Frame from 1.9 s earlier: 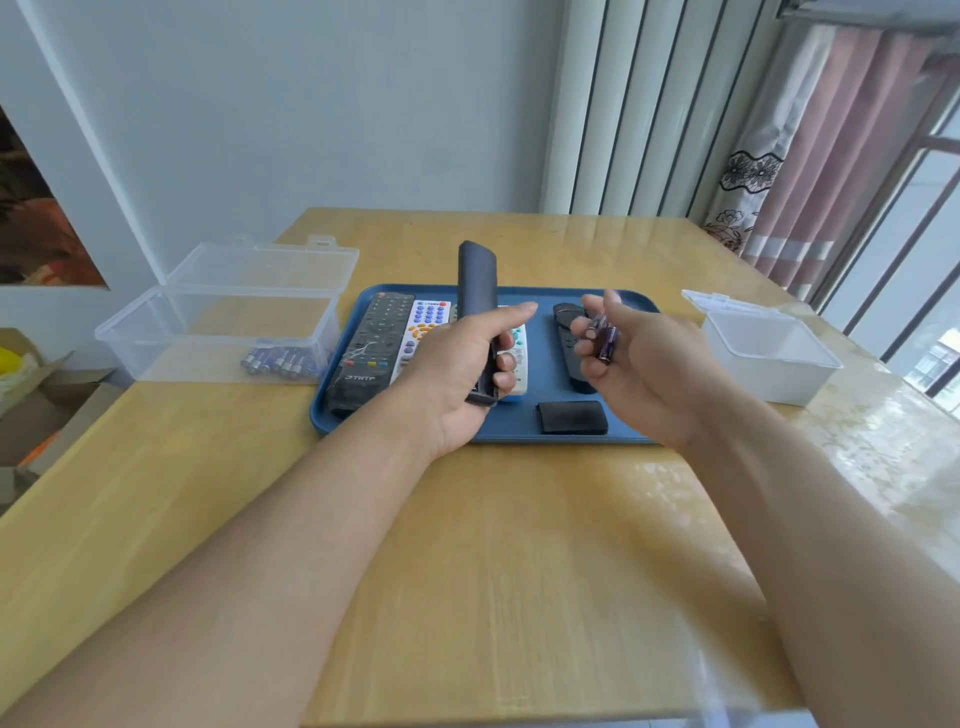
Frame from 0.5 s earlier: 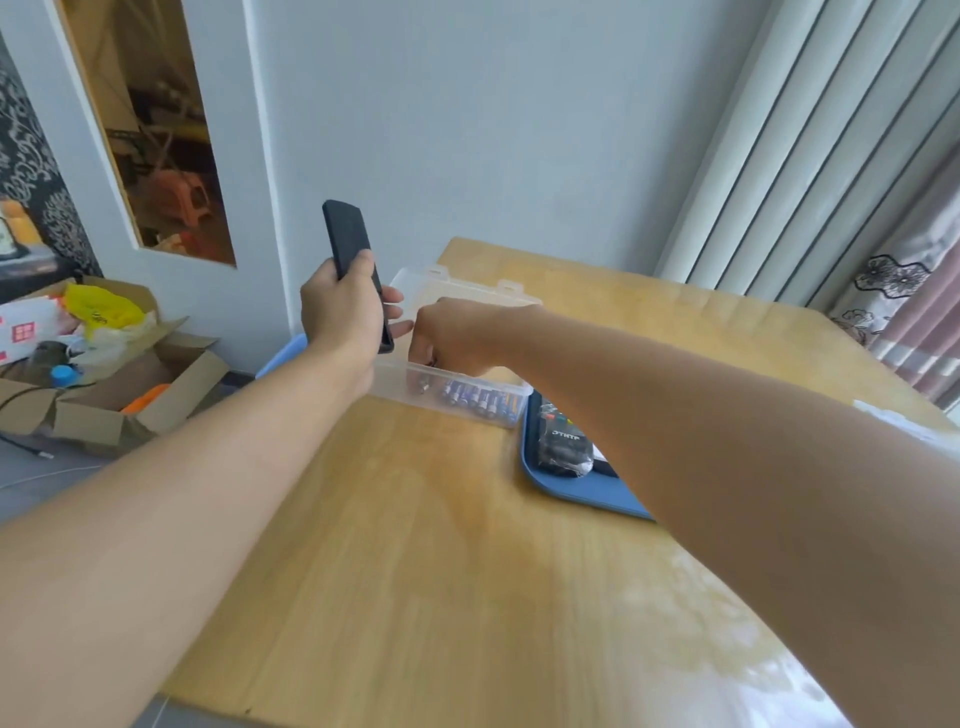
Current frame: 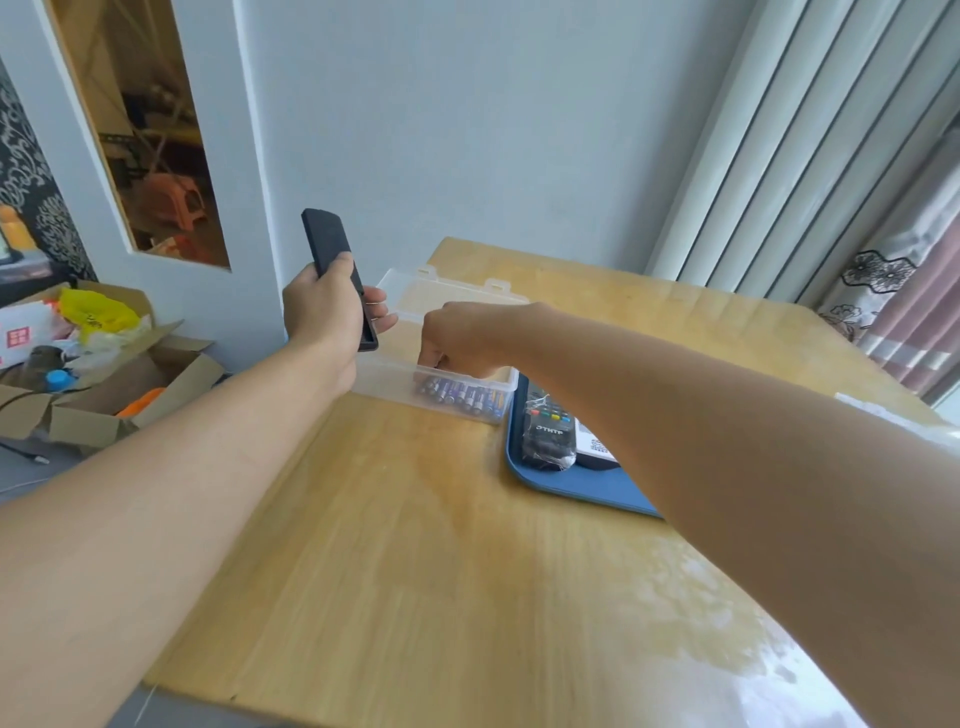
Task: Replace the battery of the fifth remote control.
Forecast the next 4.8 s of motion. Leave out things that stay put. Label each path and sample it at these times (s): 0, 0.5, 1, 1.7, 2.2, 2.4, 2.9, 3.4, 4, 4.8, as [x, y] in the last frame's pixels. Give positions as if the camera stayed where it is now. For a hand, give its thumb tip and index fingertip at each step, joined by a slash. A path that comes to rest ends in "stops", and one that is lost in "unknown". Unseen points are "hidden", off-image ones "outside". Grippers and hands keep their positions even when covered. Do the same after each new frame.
flat black remote control: [339, 278] [389, 244] [692, 336] [893, 426] [926, 425] [936, 425] [945, 427] [822, 404] [690, 388] [699, 373]
purple AAA battery: hidden hidden hidden hidden hidden hidden hidden hidden [792, 382] [732, 411]
left hand: [341, 258]/[354, 269] [391, 224]/[406, 241] [699, 318]/[709, 336] [959, 486]/[909, 437] outside/[937, 434] outside/[943, 437] outside/[957, 450] [839, 378]/[847, 403] [683, 364]/[694, 380] [699, 385]/[719, 376]
right hand: [460, 347]/[445, 384] [504, 317]/[445, 336] [909, 368]/[869, 379] [941, 529]/outside outside/[955, 494] outside [945, 517]/outside [922, 485]/outside [790, 384]/[776, 383] [759, 393]/[746, 373]

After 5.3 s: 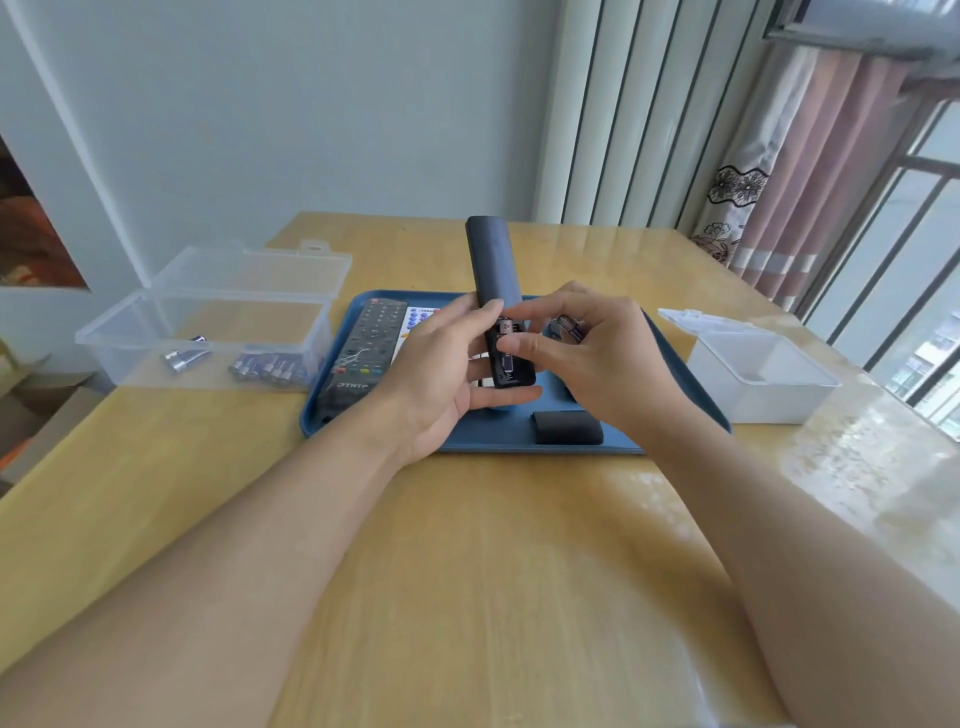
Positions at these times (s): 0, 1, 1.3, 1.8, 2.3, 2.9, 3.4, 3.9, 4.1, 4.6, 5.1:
flat black remote control: [499, 297] [478, 298] [460, 292] [460, 292] [451, 290] [450, 290] [458, 287] [470, 289] [478, 292] [457, 291] [451, 297]
short black battery cover: [567, 428] [567, 428] [567, 428] [567, 428] [567, 428] [567, 428] [567, 428] [567, 428] [567, 428] [570, 429] [551, 412]
purple AAA battery: [507, 348] [493, 351] [481, 343] [485, 344] [487, 348] [491, 345] [490, 348] [489, 351] [489, 354] [479, 347] [489, 348]
purple AAA battery: [566, 329] [569, 294] [554, 300] [528, 309] [508, 331] [503, 336] [502, 340] [500, 348] [501, 351] [491, 342] [499, 340]
left hand: [500, 305]/[525, 310] [483, 323]/[498, 302] [469, 311]/[481, 296] [473, 313]/[474, 298] [486, 315]/[471, 302] [487, 318]/[470, 299] [491, 319]/[475, 291] [498, 324]/[491, 291] [502, 330]/[494, 292] [477, 316]/[472, 297] [479, 320]/[472, 304]
right hand: [502, 337]/[505, 312] [562, 301]/[553, 263] [548, 300]/[545, 294] [546, 306]/[535, 290] [510, 343]/[529, 336] [498, 354]/[513, 331] [499, 361]/[511, 339] [494, 366]/[536, 349] [493, 369]/[538, 353] [536, 429]/[551, 405] [535, 441]/[547, 401]

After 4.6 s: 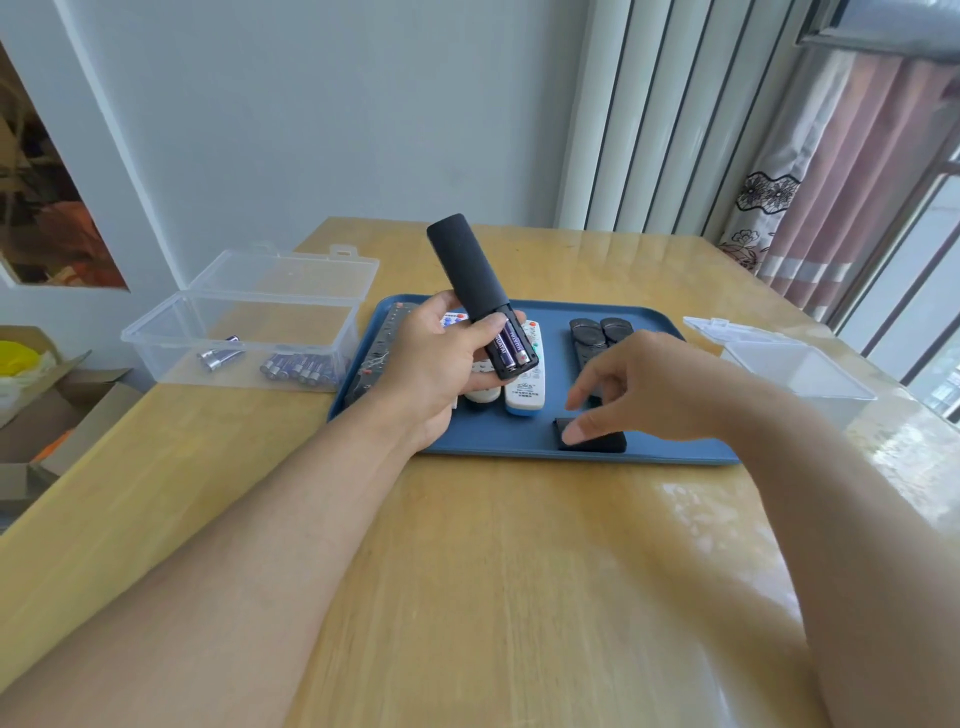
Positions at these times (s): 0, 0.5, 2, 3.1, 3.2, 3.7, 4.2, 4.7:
flat black remote control: [482, 296] [481, 302] [491, 310] [480, 300] [483, 301] [603, 279] [576, 349] [580, 357]
short black battery cover: [591, 435] [574, 418] [546, 343] [531, 326] [531, 327] hidden hidden hidden
left hand: [501, 321]/[496, 302] [503, 325]/[496, 309] [522, 336]/[509, 322] [503, 325]/[416, 257] [505, 326]/[418, 258] [516, 316]/[477, 252] [544, 399]/[527, 359] [540, 410]/[525, 359]
right hand: [558, 434]/[573, 411] [557, 446]/[570, 407] [518, 354]/[533, 321] [552, 328]/[545, 335] [550, 328]/[544, 336] [619, 284]/[628, 269] [566, 370]/[552, 360] [555, 406]/[545, 379]

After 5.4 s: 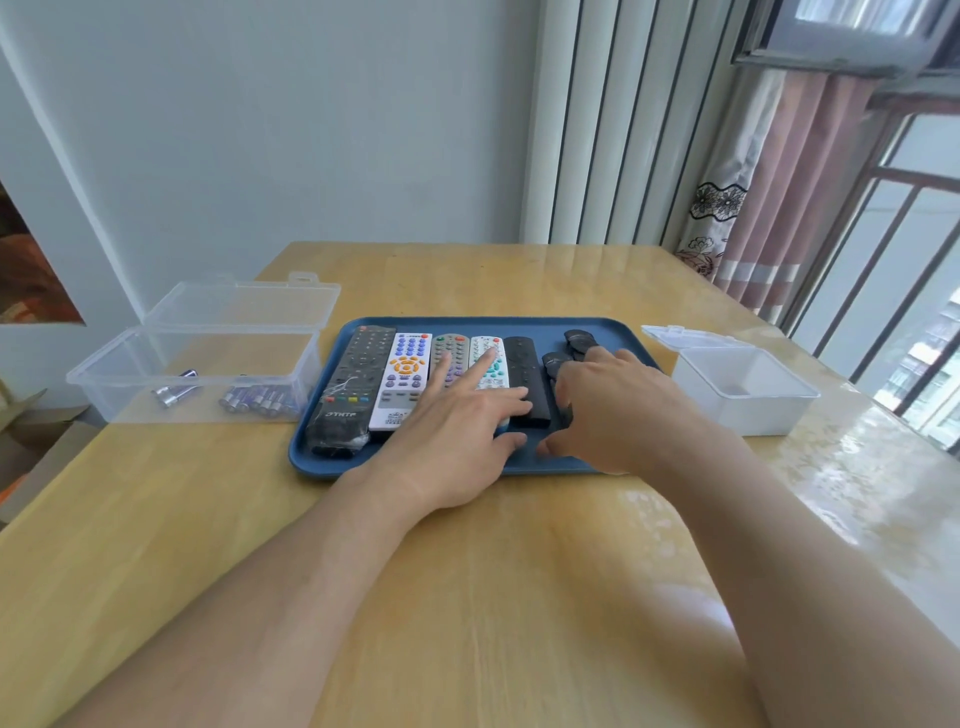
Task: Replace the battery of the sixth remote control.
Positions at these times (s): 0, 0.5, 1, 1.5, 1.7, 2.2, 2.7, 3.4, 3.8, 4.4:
rounded black remote control: [558, 374] [563, 368] [498, 300] [464, 325] [461, 327] [467, 312] [405, 329] [446, 333] [466, 293] [471, 316]
long black battery cover: hidden hidden hidden hidden hidden [511, 323] [520, 428] [525, 452] stops
purple AAA battery: hidden hidden hidden hidden hidden hidden [433, 382] [475, 385] [490, 349] [490, 368]
purple AAA battery: hidden hidden hidden hidden hidden hidden [421, 385] [464, 390] [478, 353] [479, 369]
left hand: [526, 423]/[537, 388] [533, 421]/[551, 382] [464, 299]/[482, 320] [471, 327]/[468, 325] [472, 330]/[460, 324] [447, 309]/[449, 312] [401, 287]/[421, 317] [446, 296]/[457, 316] [459, 319]/[499, 328] [466, 334]/[489, 345]
right hand: [529, 441]/[563, 397] [559, 375]/[594, 382] [549, 295]/[523, 319] [522, 320]/[516, 342] [519, 323]/[510, 343] [529, 318]/[551, 329] [534, 413]/[548, 402] [476, 417]/[511, 392] [490, 367]/[514, 360] [494, 371]/[475, 342]

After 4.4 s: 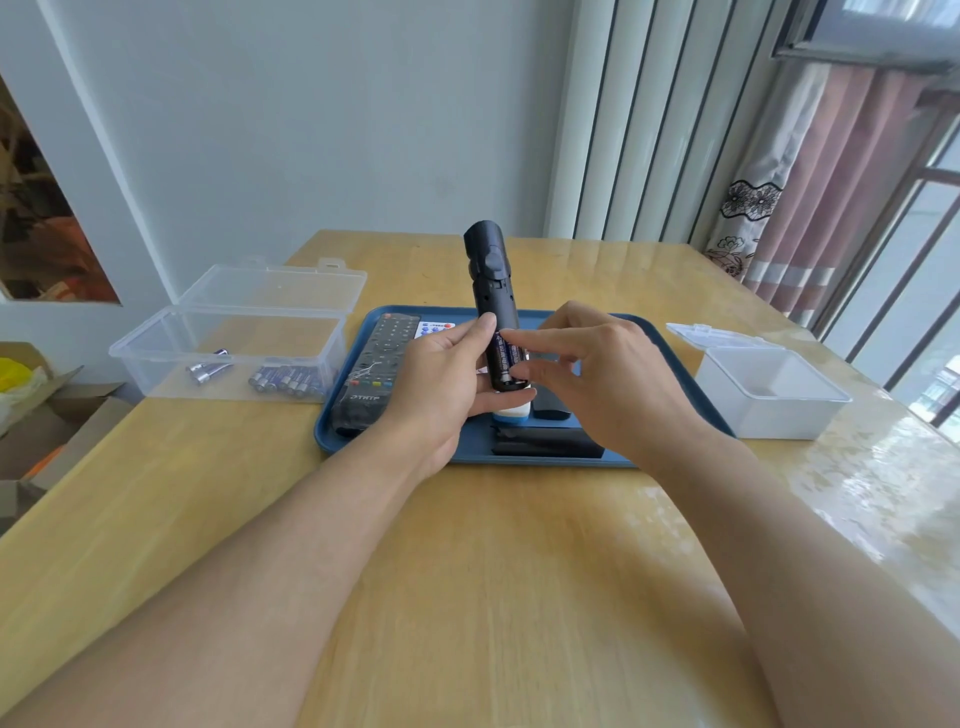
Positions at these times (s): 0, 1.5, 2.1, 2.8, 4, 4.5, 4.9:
rounded black remote control: [497, 305] [511, 311] [519, 317] [510, 323] [516, 331] [504, 330] [490, 328]
purple AAA battery: [513, 357] [544, 342] hidden hidden hidden hidden hidden
purple AAA battery: [501, 359] [494, 361] [495, 366] [497, 369] [501, 369] [494, 368] [536, 330]
left hand: [491, 323]/[512, 335] [488, 317]/[518, 333] [492, 323]/[530, 324] [494, 331]/[528, 330] [500, 334]/[529, 331] [488, 333]/[515, 333] [473, 327]/[511, 325]
right hand: [517, 361]/[499, 331] [561, 328]/[549, 336] [498, 371]/[494, 356] [520, 371]/[494, 365] [503, 389]/[488, 386] [509, 396]/[487, 385] [538, 311]/[540, 322]

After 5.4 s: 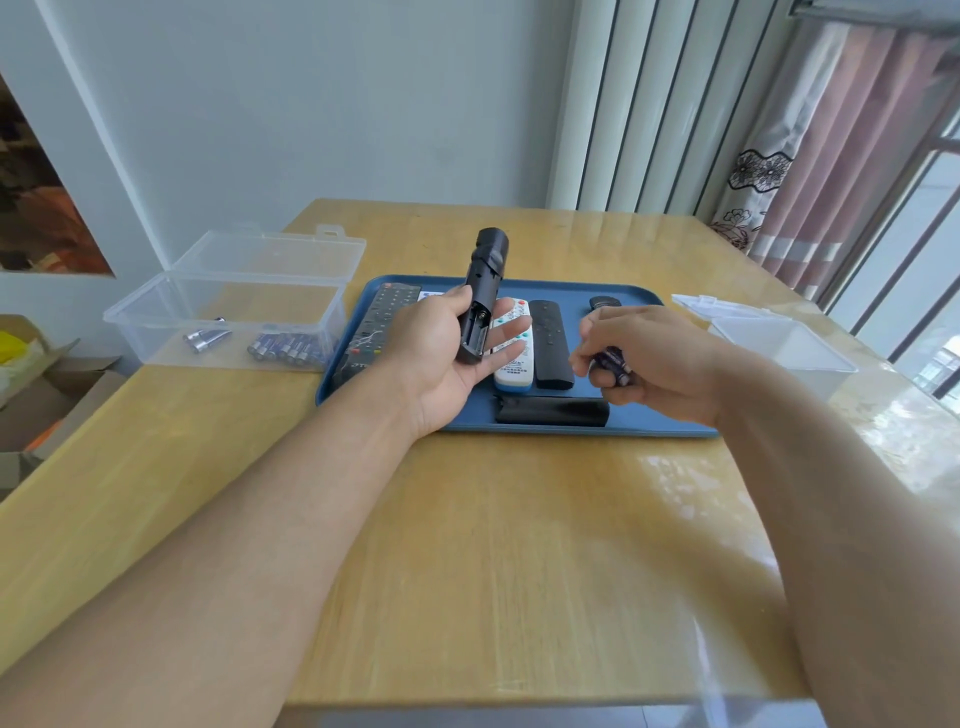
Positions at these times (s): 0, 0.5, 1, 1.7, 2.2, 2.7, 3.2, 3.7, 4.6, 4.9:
rounded black remote control: [482, 294] [472, 290] [475, 289] [468, 287] [379, 245] outside [25, 241] stops
purple AAA battery: [618, 374] [608, 374] [611, 352] [615, 320] [523, 310] [225, 264] [185, 306] [206, 342] stops
purple AAA battery: [609, 362] [599, 341] [609, 332] [623, 319] [532, 309] [231, 257] [190, 305] [205, 312] hidden hidden
left hand: [465, 296]/[494, 298] [458, 291]/[487, 292] [458, 288]/[490, 289] [452, 283]/[485, 285] [373, 256]/[397, 233] [14, 247]/[23, 226] [51, 276]/[61, 255] stops
right hand: [587, 354]/[589, 348] [591, 360]/[555, 307] [607, 322]/[586, 287] [606, 258]/[590, 305] [509, 320]/[493, 318] [236, 270]/[230, 288] [214, 297]/[190, 319] [213, 313]/[192, 342] [208, 311]/[223, 330] [227, 305]/[208, 335]

